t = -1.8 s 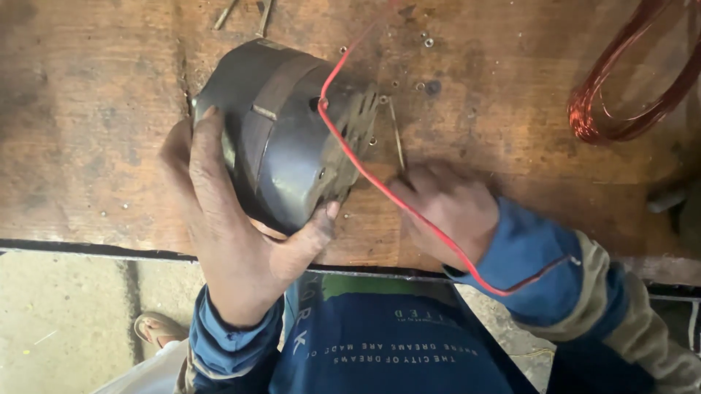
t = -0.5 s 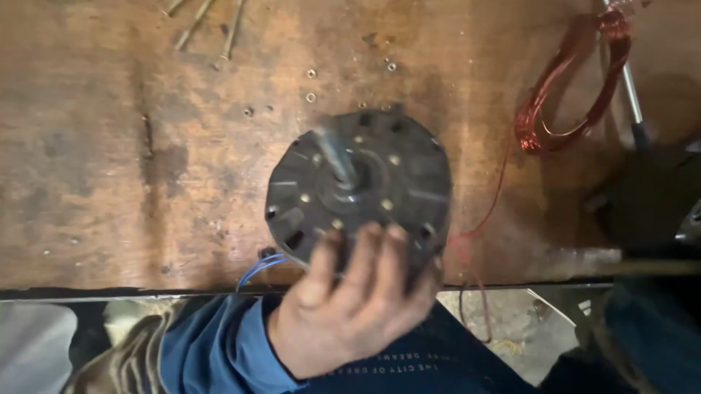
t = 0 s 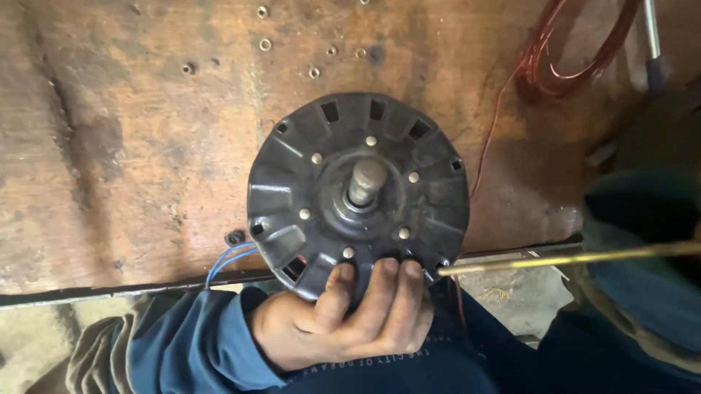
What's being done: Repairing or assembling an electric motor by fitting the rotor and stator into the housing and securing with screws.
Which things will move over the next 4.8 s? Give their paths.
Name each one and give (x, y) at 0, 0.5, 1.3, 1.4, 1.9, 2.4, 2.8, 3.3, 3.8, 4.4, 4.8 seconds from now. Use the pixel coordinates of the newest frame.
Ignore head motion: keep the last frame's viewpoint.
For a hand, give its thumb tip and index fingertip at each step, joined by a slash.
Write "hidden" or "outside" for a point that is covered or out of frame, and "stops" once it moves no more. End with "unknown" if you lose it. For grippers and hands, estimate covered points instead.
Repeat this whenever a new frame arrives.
black electric motor with shaft and wires: (358, 199) (359, 187) (356, 170) (356, 172) (355, 181) (359, 181) (368, 178) (374, 173) (371, 182) (364, 188) (366, 186)
long brass bolt: hidden (493, 250) (480, 153) (461, 143) (448, 178) (477, 207) (505, 211) (539, 215) (574, 219) (610, 98) (590, 108)
left hand: (398, 286)/(408, 279) (401, 288)/(411, 273) (402, 263)/(414, 270) (399, 255)/(414, 263) (408, 264)/(418, 274) (399, 274)/(411, 278) (403, 292)/(415, 281) (410, 283)/(419, 274) (404, 285)/(419, 276) (395, 286)/(411, 279) (395, 284)/(412, 277)

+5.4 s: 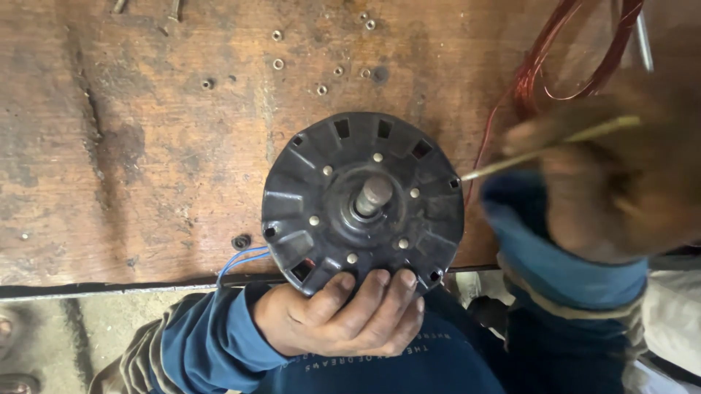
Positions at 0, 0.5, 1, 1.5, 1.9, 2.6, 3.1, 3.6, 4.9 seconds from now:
black electric motor with shaft and wires: (363, 206) (364, 207) (362, 203) (371, 215) (374, 218) (392, 236) (419, 199) (249, 207) (246, 195)
long brass bolt: (550, 148) (521, 160) (485, 142) (604, 146) (437, 118) stops
left hand: (390, 303)/(404, 296) (391, 300)/(404, 299) (394, 310)/(408, 298) (389, 307)/(408, 304) (377, 283)/(393, 279) (292, 266)/(277, 171) (229, 273)/(296, 116) outside/(67, 157) (134, 284)/(126, 261)
right hand: (567, 163)/(551, 120) (540, 162)/(562, 95) (497, 138)/(512, 84) (544, 130)/(545, 113) (490, 187)/(509, 118) (492, 235)/(440, 151) (478, 203)/(408, 144) (365, 177)/(312, 103) (301, 167)/(262, 96)

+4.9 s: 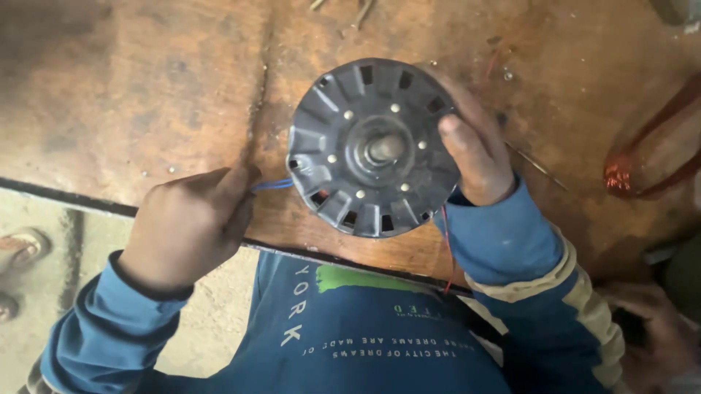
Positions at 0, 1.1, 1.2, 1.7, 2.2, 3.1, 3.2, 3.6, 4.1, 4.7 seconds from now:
black electric motor with shaft and wires: (376, 148) (400, 143) (397, 143) (406, 159) (414, 190) (381, 132) (379, 129) (378, 145) (390, 132) (386, 161)
left hand: (251, 201)/(253, 180) (312, 135)/(348, 71) (307, 129)/(345, 70) (286, 122)/(338, 61) (303, 134)/(334, 68) (353, 13)/(398, 58) (346, 4)/(399, 56) outside/(405, 62) outside/(403, 32) (322, 57)/(385, 136)
right hand: (447, 124)/(414, 76) (476, 130)/(466, 90) (486, 130)/(470, 91) (530, 190)/(520, 135) (625, 286)/(648, 273) (395, 231)/(479, 144) (388, 237)/(472, 129) (398, 278)/(477, 197) (410, 231)/(501, 145) (403, 267)/(430, 232)

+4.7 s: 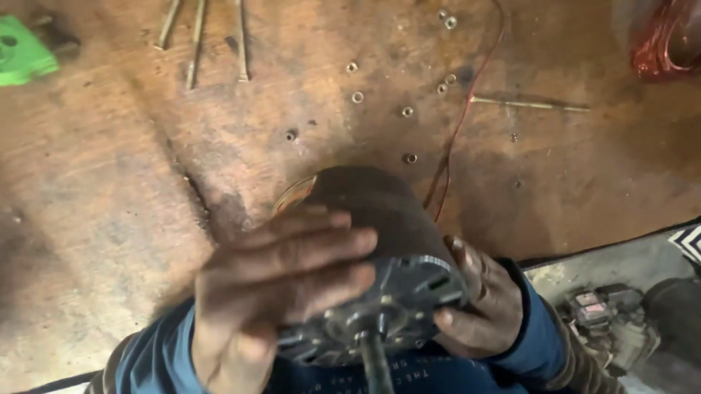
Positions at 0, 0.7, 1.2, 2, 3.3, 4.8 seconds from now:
black electric motor with shaft and wires: (367, 263) (384, 271) (375, 274) (336, 321) (353, 267) (276, 182)
long brass bolt: (530, 104) (530, 104) (530, 104) (530, 104) (530, 104) (559, 170)
left hand: (243, 334)/(356, 270) (375, 348)/(389, 339) (329, 375)/(247, 218) outside/(287, 336) (358, 382)/(297, 230) (307, 217)/(74, 104)
right hand: (426, 313)/(441, 305) (511, 348)/(499, 266) (450, 350)/(441, 221) (382, 328)/(424, 348) (401, 278)/(439, 325) (598, 171)/(608, 156)

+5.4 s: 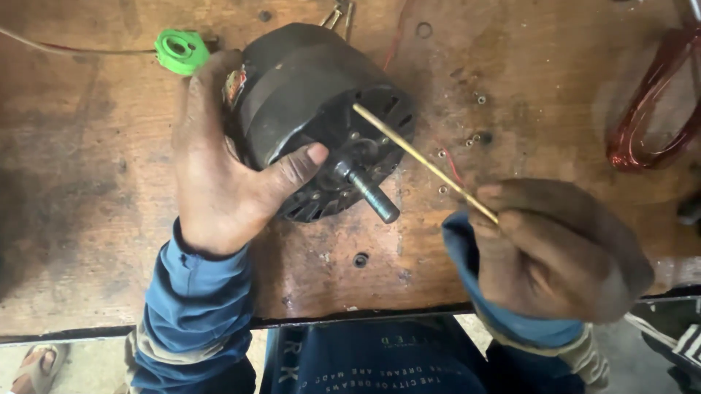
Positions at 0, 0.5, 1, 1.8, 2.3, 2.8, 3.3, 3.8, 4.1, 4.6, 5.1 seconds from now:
black electric motor with shaft and wires: (320, 120) (320, 125) (332, 133) (343, 151) (335, 139) (279, 143) (282, 144) (291, 148) (294, 150) (294, 150) (315, 224)
long brass bolt: (427, 164) (416, 149) (425, 192) (435, 214) (450, 215) (373, 309) (351, 248) (335, 228) (329, 221) (335, 214) hidden
left hand: (322, 153)/(241, 53) (343, 166)/(242, 77) (350, 197)/(265, 85) (346, 206)/(280, 104) (358, 197)/(270, 95) (289, 150)/(189, 94) (259, 139)/(193, 86) (284, 150)/(207, 106) (299, 159)/(208, 111) (303, 162)/(209, 110) (383, 293)/(329, 233)
right hand: (483, 220)/(519, 204) (442, 173)/(453, 153) (460, 245)/(436, 201) (453, 259)/(446, 235) (492, 281)/(489, 265) (425, 361)/(412, 352) (397, 291)/(390, 285) (368, 254)/(339, 233) (334, 233)/(339, 198) (343, 212)/(352, 203) (401, 234)/(383, 200)

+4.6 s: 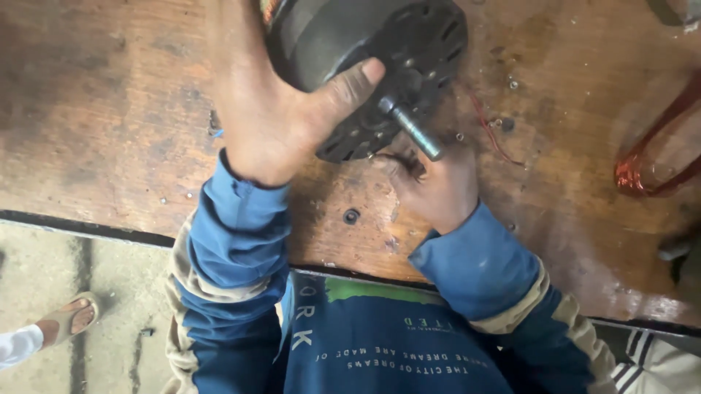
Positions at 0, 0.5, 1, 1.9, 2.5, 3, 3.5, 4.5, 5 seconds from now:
black electric motor with shaft and wires: (367, 60) (366, 150) (393, 144) (335, 45) (333, 53) (360, 60) (423, 75) (361, 177) (291, 163)
left hand: (374, 76)/outside (420, 236)/(390, 154) (427, 228)/(458, 211) (321, 51)/outside (335, 67)/(249, 25) (310, 76)/(233, 27) (333, 157)/outside (243, 154)/(285, 115) (152, 207)/(198, 113)
right hand: (376, 161)/(388, 154) (427, 198)/(417, 158) (532, 190)/(533, 170) (382, 162)/(373, 141) (374, 153)/(376, 141) (399, 187)/(393, 68) (459, 264)/(500, 52) (419, 265)/(546, 135) (355, 219)/(251, 139)

